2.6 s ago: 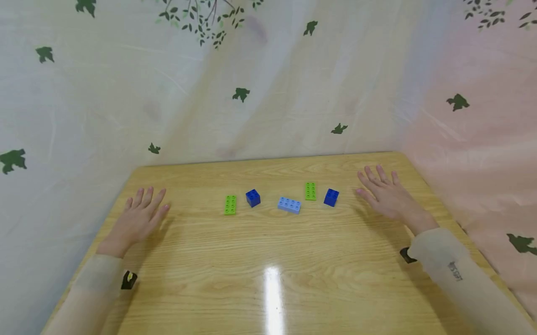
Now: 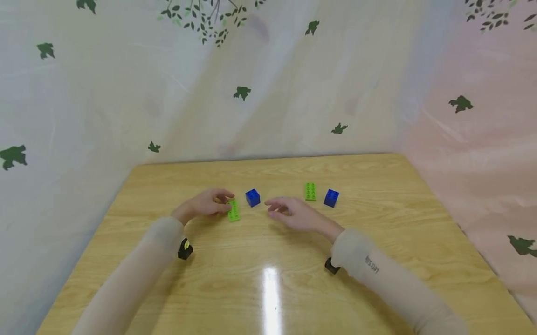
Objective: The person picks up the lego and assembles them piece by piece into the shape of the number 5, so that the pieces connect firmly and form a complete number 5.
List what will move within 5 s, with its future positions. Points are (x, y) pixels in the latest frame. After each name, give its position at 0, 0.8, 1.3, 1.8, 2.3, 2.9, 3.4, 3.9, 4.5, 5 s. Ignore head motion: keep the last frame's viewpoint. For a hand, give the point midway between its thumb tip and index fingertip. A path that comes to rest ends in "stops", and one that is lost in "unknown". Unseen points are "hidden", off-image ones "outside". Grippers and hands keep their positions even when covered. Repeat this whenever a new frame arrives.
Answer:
lime green flat lego plate: (233, 211) (260, 218) (271, 219) (272, 221) stops
dark blue square lego brick: (331, 198) (331, 198) (331, 198) (331, 198) (331, 198) (331, 198) (331, 198) (328, 193) (327, 194) (312, 200)
left hand: (233, 202) (256, 215) (266, 218) stops
right hand: (268, 210) (274, 213) (278, 218) (278, 219) (288, 206) (323, 175) (332, 187) (330, 190) (328, 191) (313, 197)

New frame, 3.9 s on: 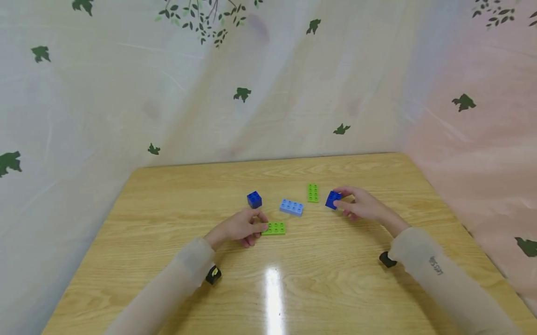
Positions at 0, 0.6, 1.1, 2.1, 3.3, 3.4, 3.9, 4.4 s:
dark blue square lego brick: (333, 200) (332, 201) (316, 208) (285, 222) stops
right hand: (335, 197) (334, 198) (317, 205) (286, 219) stops

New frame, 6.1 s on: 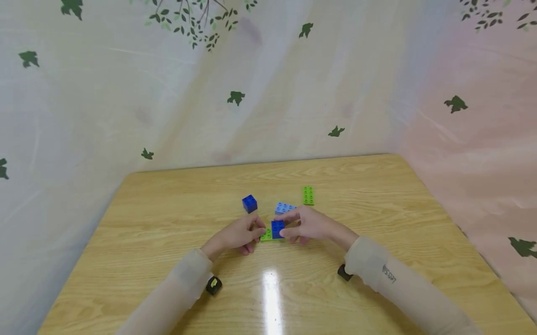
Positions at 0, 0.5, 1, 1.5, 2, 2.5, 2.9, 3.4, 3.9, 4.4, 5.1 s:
light blue long lego brick: (286, 208) (286, 208) (286, 208) (286, 210) (287, 211) (284, 218) (284, 215) (276, 219) (274, 224) stops
left hand: (265, 230) (266, 230) (266, 230) (267, 230) (267, 230) (269, 234) (267, 222) (270, 216) (271, 225) (271, 230) (270, 230)
right hand: (278, 226) (280, 224) (292, 209) (290, 214) (289, 215) (289, 222) (289, 217) (282, 219) (279, 224) stops

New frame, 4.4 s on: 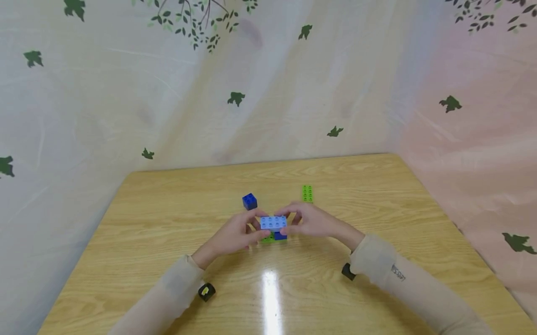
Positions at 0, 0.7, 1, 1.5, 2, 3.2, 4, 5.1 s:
left hand: (271, 227) (270, 228) (270, 228) (271, 228) (272, 228) (274, 224) (251, 203) (250, 196)

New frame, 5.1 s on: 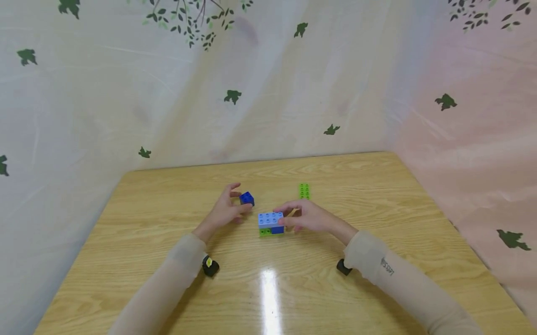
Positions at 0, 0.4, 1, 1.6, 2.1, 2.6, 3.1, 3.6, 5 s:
dark blue square lego brick: (248, 199) (246, 199) (247, 201) (255, 200) (259, 205) (262, 211) stops
left hand: (247, 195) (250, 197) (251, 199) (257, 196) (262, 203) (265, 209) stops

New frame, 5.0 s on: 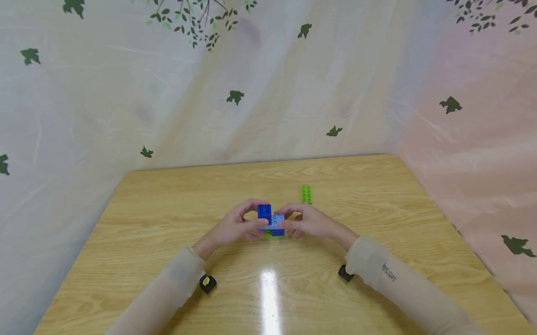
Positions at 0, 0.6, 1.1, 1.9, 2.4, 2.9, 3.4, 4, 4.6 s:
right hand: (279, 220) (279, 220) (279, 219) (279, 219) (279, 218) (303, 193) stops

